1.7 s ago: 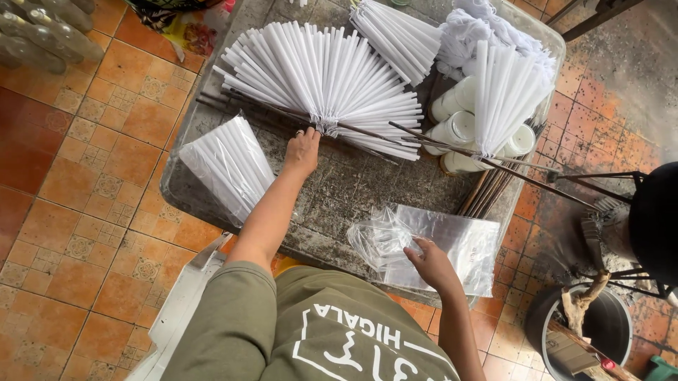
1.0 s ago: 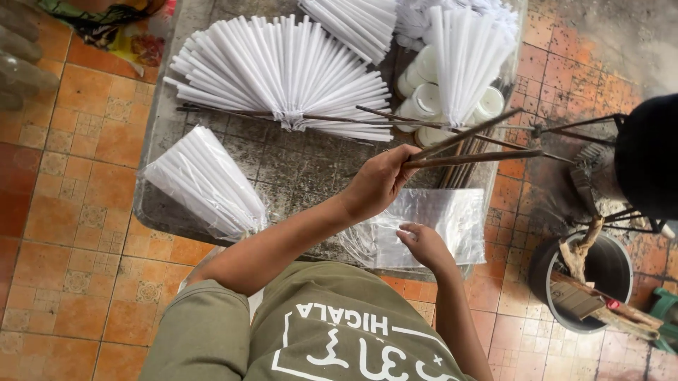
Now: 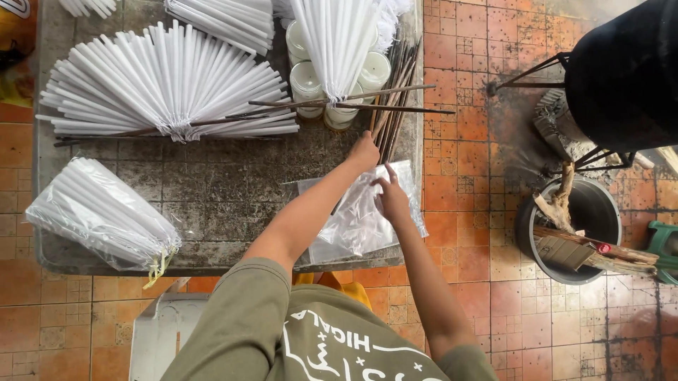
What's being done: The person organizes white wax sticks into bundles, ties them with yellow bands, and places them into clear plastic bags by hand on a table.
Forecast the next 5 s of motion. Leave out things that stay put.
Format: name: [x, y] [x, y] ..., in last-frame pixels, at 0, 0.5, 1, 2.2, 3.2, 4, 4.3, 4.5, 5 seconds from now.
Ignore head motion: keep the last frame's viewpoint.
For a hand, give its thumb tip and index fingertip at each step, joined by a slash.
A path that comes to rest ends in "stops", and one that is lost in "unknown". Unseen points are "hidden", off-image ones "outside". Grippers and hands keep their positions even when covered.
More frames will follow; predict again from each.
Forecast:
clear plastic bag: [355, 220] [358, 221] [359, 258] [277, 217] [216, 204] [173, 203] [208, 215] [219, 219] [259, 215]
pair of thin dark rods: [381, 122] [385, 134] [386, 135] [381, 112] stops
left hand: [372, 148]/[368, 136] [373, 147]/[386, 124] [387, 142]/[387, 125] [263, 217]/[252, 214] [196, 200]/[203, 182] [225, 208]/[227, 192] [236, 235]/[233, 189] [193, 226]/[225, 176] [234, 235]/[227, 175]
right hand: [379, 197]/[374, 187] [374, 188]/[372, 188] [381, 238]/[381, 244] [311, 208]/[276, 182] [259, 209]/[247, 181] [176, 269]/[126, 226] [261, 189]/[289, 157] [298, 191]/[298, 188] [281, 186]/[292, 167]

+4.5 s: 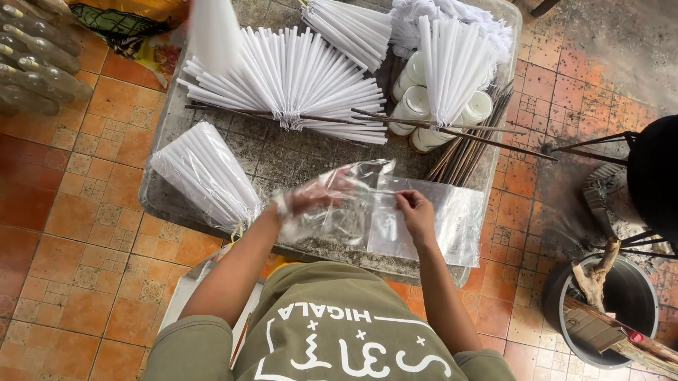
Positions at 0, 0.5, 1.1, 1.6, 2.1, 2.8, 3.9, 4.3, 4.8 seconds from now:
clear plastic bag: [334, 203] [369, 209] [331, 230] [363, 248] [342, 240] [342, 240] [342, 240] [389, 223] [394, 228]
white wax stick bundle with yellow tie: [215, 32] [215, 32] [289, 170] [271, 160] [267, 206] [275, 260] [294, 194] [294, 234] [296, 236]
left hand: [338, 202]/[353, 168] [344, 220]/[350, 167] [259, 157]/[260, 152] [259, 137]/[264, 130] [322, 171]/[335, 159] [269, 220]/[283, 220] [271, 172]/[312, 162] [296, 221]/[323, 227] [325, 233]/[344, 241]
right hand: [396, 197]/[395, 195] [386, 189]/[399, 175] [331, 194]/[339, 186] [360, 229]/[363, 231] [320, 185]/[327, 196] [311, 203]/[303, 203] [397, 220]/[408, 210] [364, 191]/[371, 189] [383, 225]/[381, 229]

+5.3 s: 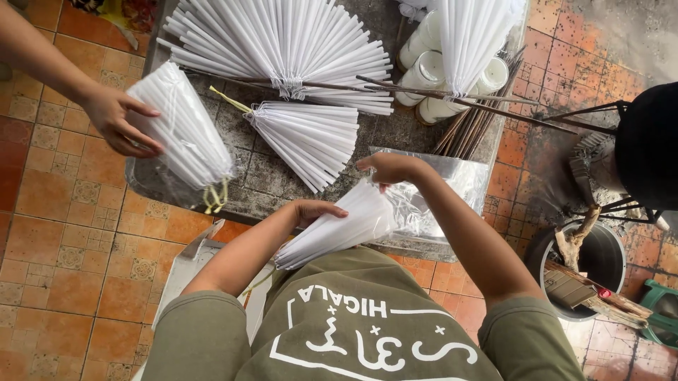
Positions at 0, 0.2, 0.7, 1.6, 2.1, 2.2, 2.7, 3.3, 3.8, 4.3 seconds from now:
clear plastic bag: [403, 201] [408, 187] [405, 164] [412, 152] [410, 149] [411, 149] [412, 153] [411, 158] [414, 156] [401, 183]
white wax stick bundle with yellow tie: [339, 224] [333, 228] [341, 199] [350, 181] [349, 177] [349, 178] [349, 174] [346, 177] [351, 176] [394, 178]
left hand: [343, 218]/[355, 217] [352, 212]/[360, 221] [331, 190]/[337, 198] [370, 230]/[388, 206] [365, 216]/[376, 197] [364, 214]/[374, 197] [366, 207]/[375, 191] [377, 191]/[380, 173] [328, 210]/[320, 219] [485, 214]/[469, 217]
right hand: [377, 180]/[358, 167] [348, 184]/[322, 169] [397, 201]/[396, 198] [408, 182]/[396, 176] [403, 184]/[398, 169] [401, 183]/[397, 166] [406, 191]/[398, 169] [386, 196]/[377, 166] [379, 196]/[372, 168] [406, 183]/[404, 164]

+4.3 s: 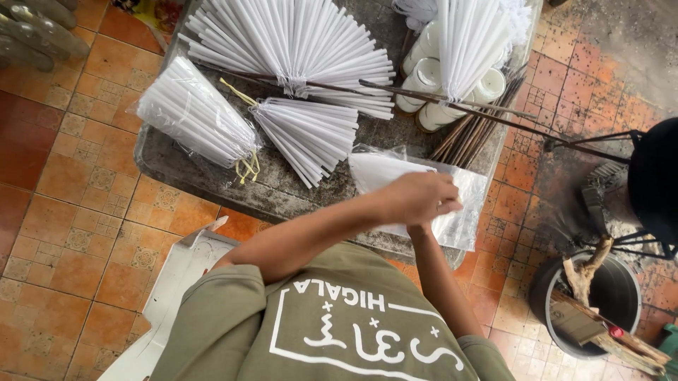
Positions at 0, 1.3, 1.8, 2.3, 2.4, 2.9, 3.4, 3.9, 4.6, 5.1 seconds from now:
clear plastic bag: [392, 185] [421, 187] [382, 199] stops
white wax stick bundle with yellow tie: [387, 180] [423, 184] [375, 195] [362, 192] stops
white wax stick bundle with yellow tie: [309, 134] [309, 134] [309, 134] [309, 134] [309, 134] [313, 129] [317, 147] [320, 140] [304, 166] [271, 209]
left hand: [457, 206]/[444, 210] [377, 186]/[385, 170] [323, 200]/[327, 182] [341, 205]/[359, 189] [331, 198]/[340, 187] [255, 102]/[245, 98] [321, 95]/[313, 102] [294, 130]/[347, 141] [263, 136]/[325, 137] [251, 175]/[293, 177]
right hand: [394, 182]/[393, 163] [473, 169]/[476, 149] [396, 181]/[386, 160] [351, 156]/[350, 150] [348, 154]/[350, 148] [293, 162]/[294, 152] [322, 111]/[323, 117] [311, 181]/[309, 174] [307, 268]/[303, 273] [364, 196]/[362, 188]

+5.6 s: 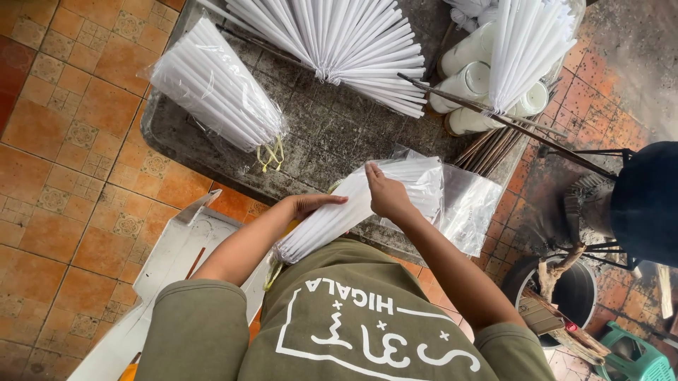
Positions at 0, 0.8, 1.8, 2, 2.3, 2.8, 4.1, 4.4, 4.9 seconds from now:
clear plastic bag: [408, 188] [404, 162] [390, 161] [388, 160] [375, 155] [370, 191] [381, 158] [376, 155] [384, 161]
white wax stick bundle with yellow tie: [413, 185] [408, 158] [390, 156] [389, 160] [377, 153] [369, 193] [381, 159] [374, 152] [378, 158]
white wax stick bundle with yellow tie: [328, 217] [421, 169] [395, 167] [392, 169] [381, 165] [378, 202] [391, 176] [386, 168] [390, 173]
left hand: [346, 199]/[347, 213] [463, 168]/[415, 168] [391, 210]/[387, 204] [379, 197]/[363, 194] [350, 170]/[348, 168] [432, 177]/[411, 183] [437, 158]/[412, 180] [371, 168]/[350, 111] [356, 167]/[359, 141]
right hand: [381, 201]/[368, 167] [434, 190]/[430, 200] [402, 153]/[404, 137] [429, 143]/[431, 137] [415, 165]/[415, 187] [406, 164]/[401, 182] [413, 176]/[419, 212] [413, 181]/[417, 215] [414, 222]/[433, 163]

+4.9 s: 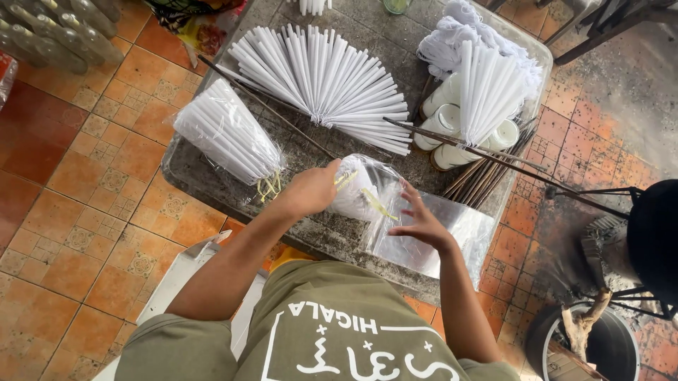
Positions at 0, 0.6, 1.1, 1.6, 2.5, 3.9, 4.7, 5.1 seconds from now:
clear plastic bag: [362, 188] [358, 190] [358, 185] [355, 198] [356, 194] [283, 178] stops
white wax stick bundle with yellow tie: [354, 183] [353, 184] [352, 182] [347, 194] [352, 192] [288, 173] stops
white wax stick bundle with yellow tie: [367, 198] [366, 196] [366, 193] [362, 204] [364, 201] [286, 192] stops
thin dark rod: [270, 109] [270, 109] [270, 109] [270, 109] [270, 109] [246, 93] [350, 146] [382, 168]
left hand: [332, 190]/[336, 169] [360, 179]/[341, 135] [320, 181]/[329, 166] [304, 194]/[322, 158] [377, 219]/[377, 169] [273, 120]/[275, 119] [362, 146]/[356, 151] [320, 118]/[324, 120]
right hand: [389, 242]/[405, 188] [354, 213]/[364, 169] [398, 205]/[407, 205] [360, 220]/[360, 186] [379, 206]/[379, 200] [307, 199]/[313, 188] [377, 181]/[376, 179] [398, 210]/[399, 209]

